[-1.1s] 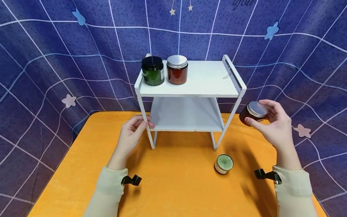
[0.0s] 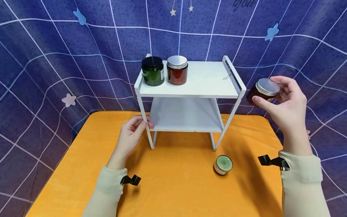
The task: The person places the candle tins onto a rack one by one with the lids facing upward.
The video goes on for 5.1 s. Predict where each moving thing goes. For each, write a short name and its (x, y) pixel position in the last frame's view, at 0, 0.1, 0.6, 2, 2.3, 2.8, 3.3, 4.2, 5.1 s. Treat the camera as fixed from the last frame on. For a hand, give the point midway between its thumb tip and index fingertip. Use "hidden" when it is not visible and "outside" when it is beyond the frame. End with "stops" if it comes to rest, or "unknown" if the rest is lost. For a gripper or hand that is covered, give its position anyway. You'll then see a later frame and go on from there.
amber candle jar with silver lid: (263, 92) (263, 90) (265, 80) (250, 65) (245, 63) (233, 60) (220, 61) (207, 67) (205, 71)
right hand: (259, 89) (259, 87) (261, 75) (247, 60) (241, 58) (229, 55) (215, 57) (202, 63) (200, 66)

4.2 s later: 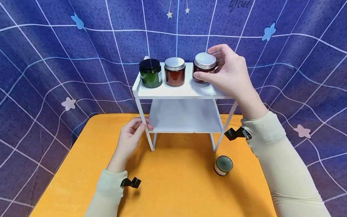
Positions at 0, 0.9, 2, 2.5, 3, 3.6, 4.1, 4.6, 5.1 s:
right hand: (199, 64) (197, 67) (195, 67) (195, 67) (197, 67) (221, 59) (242, 68) (243, 91) (230, 124)

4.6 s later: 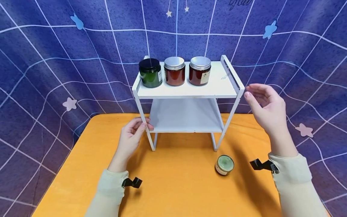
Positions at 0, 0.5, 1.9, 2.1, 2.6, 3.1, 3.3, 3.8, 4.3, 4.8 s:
right hand: (243, 90) (230, 124) (219, 161) (219, 161) (216, 163) (216, 164) stops

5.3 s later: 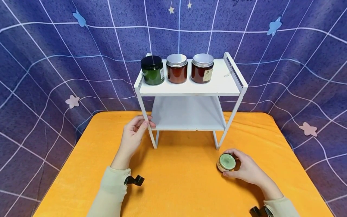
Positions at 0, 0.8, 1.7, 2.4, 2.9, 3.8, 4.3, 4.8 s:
green candle jar with black lid: (226, 163) (227, 163) (227, 163) (229, 159) (233, 156) (239, 146) (243, 141) (244, 138)
right hand: (219, 164) (220, 165) (219, 164) (222, 160) (226, 157) (232, 147) (236, 142) (238, 138)

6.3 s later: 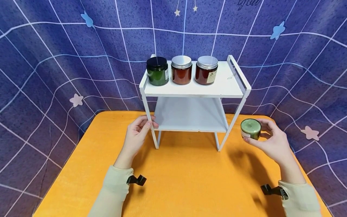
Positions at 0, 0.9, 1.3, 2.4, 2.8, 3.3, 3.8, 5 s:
green candle jar with black lid: (250, 130) (252, 128) (253, 127) (257, 124) (259, 122) (260, 120) (261, 119) (265, 111)
right hand: (247, 130) (248, 128) (249, 127) (253, 124) (256, 121) (258, 119) (259, 117) (263, 108)

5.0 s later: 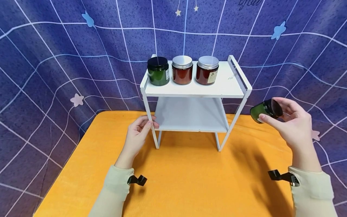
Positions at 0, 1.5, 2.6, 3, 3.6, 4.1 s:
green candle jar with black lid: (266, 112) (274, 78) (264, 60) (252, 59) (237, 61) (233, 65)
right hand: (264, 108) (270, 72) (259, 54) (247, 52) (233, 55) (226, 59)

